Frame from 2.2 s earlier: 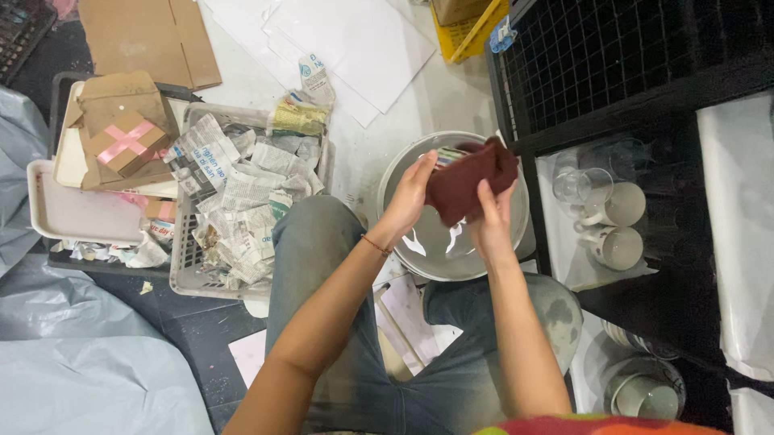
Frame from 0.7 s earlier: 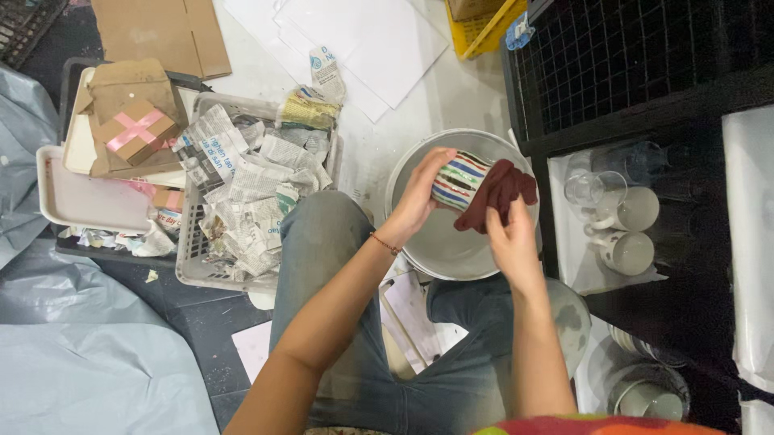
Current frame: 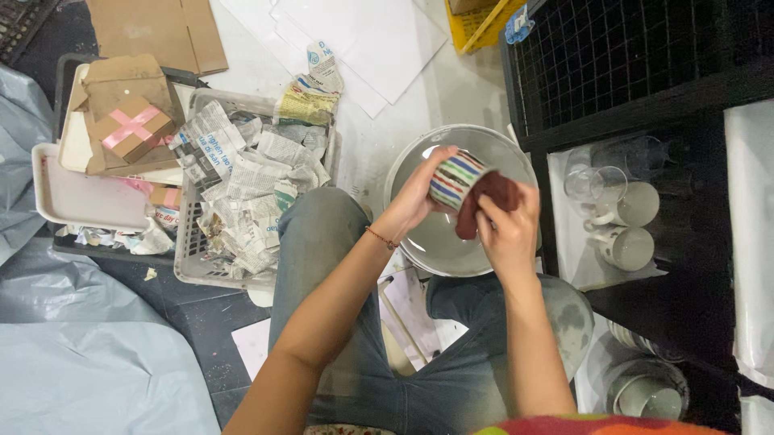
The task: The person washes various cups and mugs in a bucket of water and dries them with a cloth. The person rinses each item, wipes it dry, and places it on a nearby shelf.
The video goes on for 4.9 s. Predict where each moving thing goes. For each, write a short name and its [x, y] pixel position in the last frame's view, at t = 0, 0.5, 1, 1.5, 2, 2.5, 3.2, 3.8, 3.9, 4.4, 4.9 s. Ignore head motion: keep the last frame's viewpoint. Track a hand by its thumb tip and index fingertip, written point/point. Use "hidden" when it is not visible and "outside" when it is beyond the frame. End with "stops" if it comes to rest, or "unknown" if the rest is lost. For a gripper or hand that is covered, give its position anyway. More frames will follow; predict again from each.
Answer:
striped ceramic cup: [458, 180] [464, 190] [475, 196] [463, 196] [455, 169] [445, 187] [471, 185] [476, 207] [477, 205] [486, 181] hidden
maroon cloth: [489, 199] [480, 206] [496, 225] [485, 223] [564, 199] [504, 180] [505, 165] [505, 181] [513, 175] [521, 170] [467, 161]
left hand: [447, 150]/[463, 163] [462, 164]/[462, 164] [478, 186]/[477, 165] [473, 175]/[465, 166] [436, 146]/[455, 150] [414, 148]/[467, 150] [445, 149]/[496, 151] [478, 173]/[486, 171] [473, 168]/[482, 165] [489, 205]/[458, 151] [466, 209]/[469, 192]
right hand: [485, 215]/[484, 199] [448, 228]/[461, 203] [477, 224]/[472, 190] [472, 218]/[464, 195] [577, 198]/[563, 165] [497, 205]/[502, 208] [502, 189]/[476, 167] [490, 226]/[504, 176] [505, 231]/[508, 171] [498, 188]/[508, 170] [487, 190]/[491, 168]

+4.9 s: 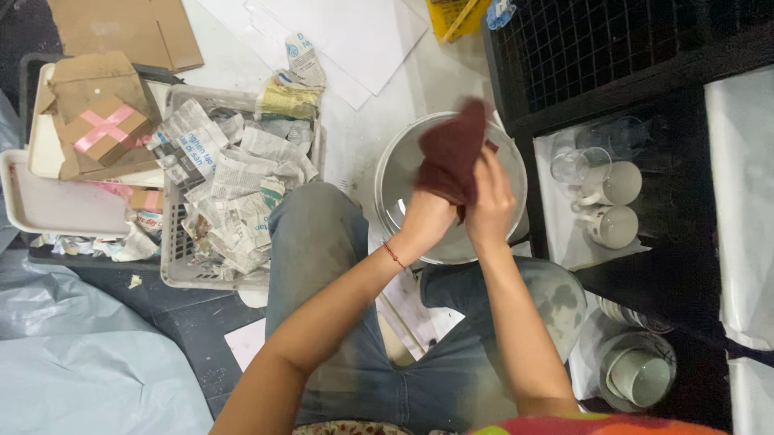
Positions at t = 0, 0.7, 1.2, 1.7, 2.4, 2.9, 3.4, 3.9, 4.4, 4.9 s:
striped ceramic cup: hidden hidden [502, 215] [581, 238] [588, 238] [589, 253] [600, 268] [603, 261] [618, 301] [618, 301]
maroon cloth: [455, 155] [466, 190] [592, 269] [561, 323] [551, 299] [556, 302] [558, 306] [567, 309] [640, 363] outside
left hand: [456, 202]/[459, 185] [446, 209]/[445, 199] [490, 221]/[496, 187] [575, 228]/[554, 225] [584, 238]/[556, 219] [583, 248]/[560, 234] [592, 271]/[581, 244] [588, 251]/[573, 228] [607, 352]/[638, 327] [635, 431]/[648, 393]
right hand: [476, 182]/[479, 160] [495, 190]/[488, 187] [610, 278]/[629, 266] [586, 306]/[593, 287] [572, 279]/[595, 260] [580, 286]/[620, 274] [576, 292]/[612, 278] [600, 297]/[610, 289] [658, 394]/[662, 375] outside

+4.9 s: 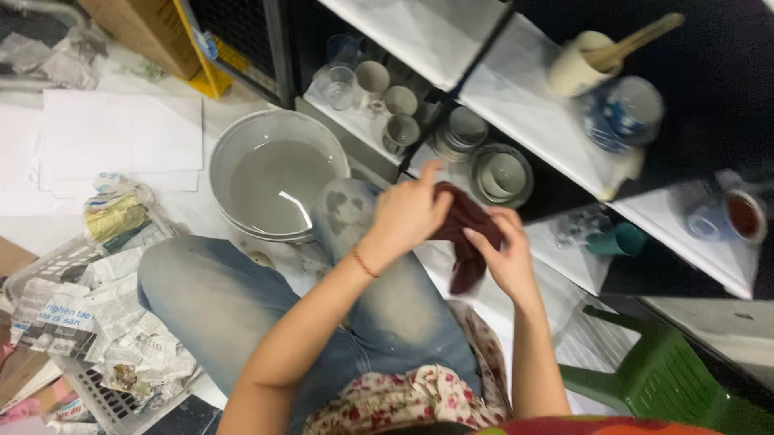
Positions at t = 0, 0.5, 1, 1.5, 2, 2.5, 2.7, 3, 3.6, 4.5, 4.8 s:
maroon cloth: [466, 230] [418, 245] [392, 245] stops
blue patterned cup with white interior: [716, 220] [716, 220] [716, 220] [688, 213] [667, 205] [681, 222] [697, 231] [663, 252] [631, 253] [320, 210] [277, 194]
small brown cup: [743, 215] [743, 215] [743, 215] [717, 208] [717, 199] [724, 219] [759, 236] [706, 225] [712, 217] hidden hidden
left hand: [446, 193]/[435, 165] [401, 241]/[390, 194] [541, 307]/[554, 274] [639, 228]/[652, 179] [655, 210]/[678, 157] [669, 233]/[698, 177] [661, 249]/[693, 196] [635, 268]/[657, 216] [612, 273]/[623, 216] [335, 251]/[314, 177] [279, 191]/[264, 166]
right hand: [467, 234]/[479, 225] [471, 255]/[481, 230] [570, 294]/[569, 283] [694, 222]/[706, 207] [688, 213]/[705, 202] [710, 228]/[722, 225] [746, 252]/[756, 249] [697, 231]/[708, 229] [690, 237]/[719, 219] [349, 210]/[335, 193] [293, 189]/[284, 181]

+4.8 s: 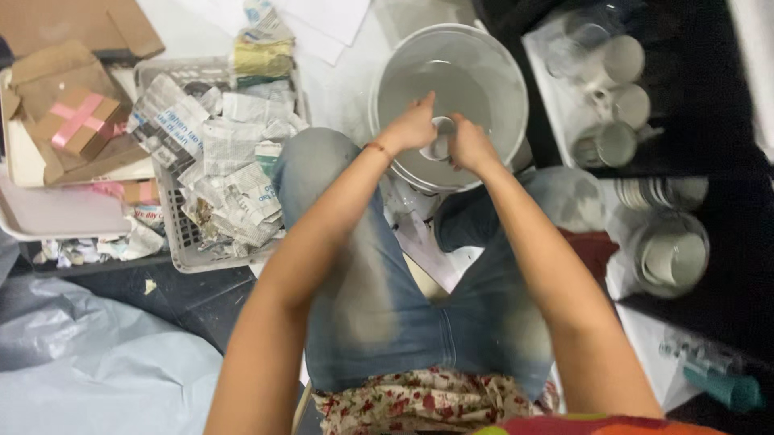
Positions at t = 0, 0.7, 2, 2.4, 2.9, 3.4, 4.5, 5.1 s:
blue patterned cup with white interior: [439, 138] [441, 136] [433, 129] [432, 129] [434, 126] [442, 131] [442, 126] [445, 100]
left hand: [432, 130]/[432, 94] [428, 136]/[406, 115] [427, 136]/[415, 125] [424, 133]/[416, 127] [422, 136]/[417, 126] [449, 129]/[428, 131] [451, 117]/[438, 112] [458, 104]/[443, 80]
right hand: [457, 143]/[449, 126] [439, 144]/[446, 120] [432, 133]/[436, 140] [435, 139]/[439, 137] [443, 134]/[444, 135] [435, 139]/[441, 147] [451, 124]/[452, 119] [466, 138]/[467, 126]

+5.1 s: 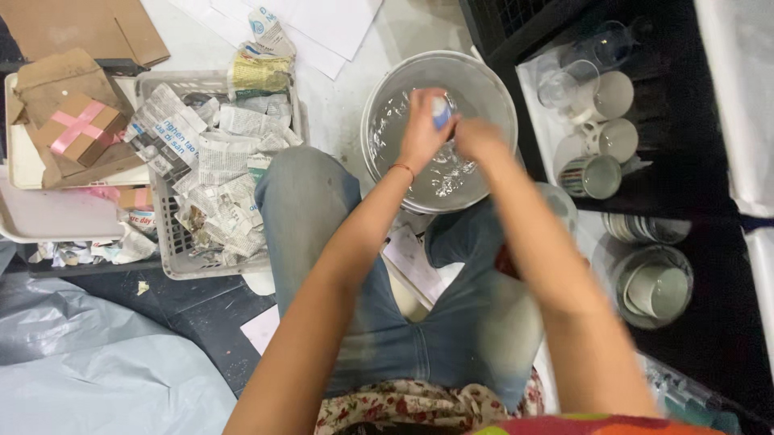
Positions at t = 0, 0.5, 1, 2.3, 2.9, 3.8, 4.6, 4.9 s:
maroon cloth: [508, 261] [517, 267] [539, 211] [473, 132] [449, 110] [472, 108] [473, 103] [454, 108]
blue patterned cup with white interior: [440, 114] [439, 133] [460, 145] [496, 88] [468, 84] [451, 89] [452, 82] [437, 94]
left hand: [454, 117]/[440, 92] [421, 113]/[431, 116] [444, 120]/[464, 124] [458, 107]/[446, 133] [375, 65]/[399, 45] [414, 76]/[434, 37] [447, 108]/[420, 40] [426, 119]/[413, 56]
right hand: [459, 150]/[462, 138] [497, 271]/[500, 255] [580, 194]/[598, 192] [504, 89]/[511, 72] [460, 104]/[445, 93] [472, 105]/[468, 72] [475, 103]/[478, 57] [466, 103]/[459, 56]

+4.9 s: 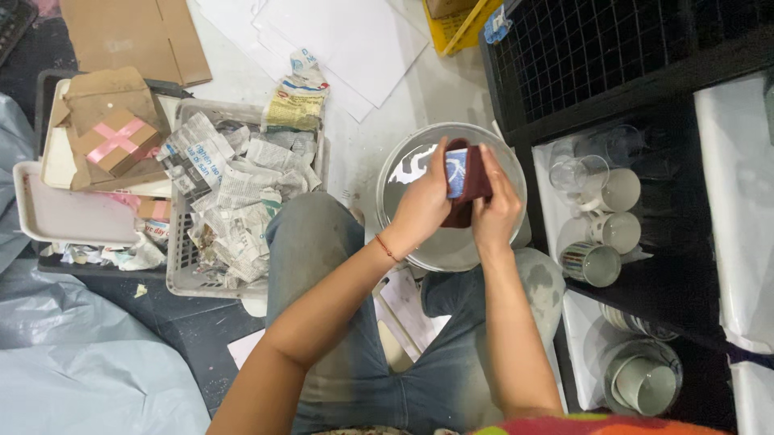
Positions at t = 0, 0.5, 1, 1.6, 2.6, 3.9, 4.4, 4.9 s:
maroon cloth: [470, 184] [460, 182] [467, 184] [472, 197] [515, 173] [508, 192] [504, 186] [479, 246]
blue patterned cup with white interior: [457, 173] [451, 166] [460, 167] [464, 166] [453, 190] [461, 171] [468, 190] [479, 176]
left hand: [444, 191]/[440, 135] [448, 189]/[440, 135] [452, 184]/[448, 146] [455, 180]/[458, 145] [468, 162]/[492, 174] [467, 154]/[462, 147] [477, 167]/[481, 169] [491, 163]/[489, 155]
right hand: [483, 186]/[483, 147] [472, 189]/[473, 152] [473, 190]/[473, 150] [481, 183]/[490, 148] [533, 219]/[597, 196] [527, 188]/[517, 175] [468, 195]/[512, 177] [491, 197]/[493, 199]

